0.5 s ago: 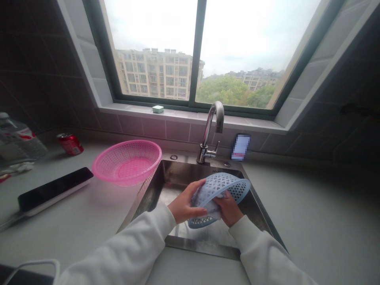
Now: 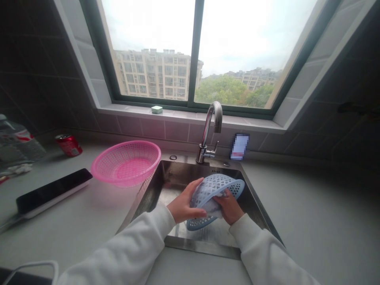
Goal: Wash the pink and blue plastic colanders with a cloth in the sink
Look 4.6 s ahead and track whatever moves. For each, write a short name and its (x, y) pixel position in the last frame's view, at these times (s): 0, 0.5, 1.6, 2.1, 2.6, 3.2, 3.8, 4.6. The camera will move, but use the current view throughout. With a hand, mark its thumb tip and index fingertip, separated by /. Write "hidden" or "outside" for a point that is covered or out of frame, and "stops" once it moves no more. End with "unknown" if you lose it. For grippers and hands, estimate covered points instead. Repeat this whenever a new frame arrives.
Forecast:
white cloth: (213, 206) (219, 200) (212, 208) (216, 205) (221, 201) (213, 207) (214, 201) (212, 202)
right hand: (211, 192)/(212, 185) (219, 185)/(218, 180) (214, 191)/(212, 187) (214, 193)/(214, 188) (215, 195)/(217, 189) (213, 195)/(212, 187) (214, 189)/(211, 186) (212, 189)/(210, 184)

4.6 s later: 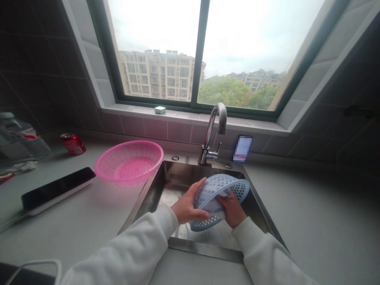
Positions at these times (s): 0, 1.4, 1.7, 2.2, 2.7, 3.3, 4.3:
white cloth: (214, 203) hidden (219, 204) (223, 202) (215, 209) (220, 203) (216, 208)

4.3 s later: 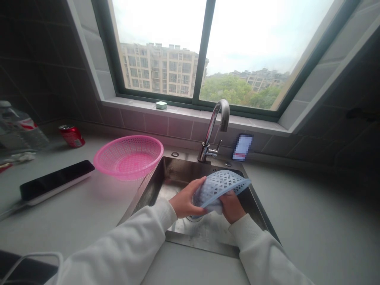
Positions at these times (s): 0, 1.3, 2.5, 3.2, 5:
blue plastic colander: (220, 191) (223, 190) (221, 193) (220, 193) (212, 194)
white cloth: (214, 204) (214, 204) (212, 200) (222, 202) hidden

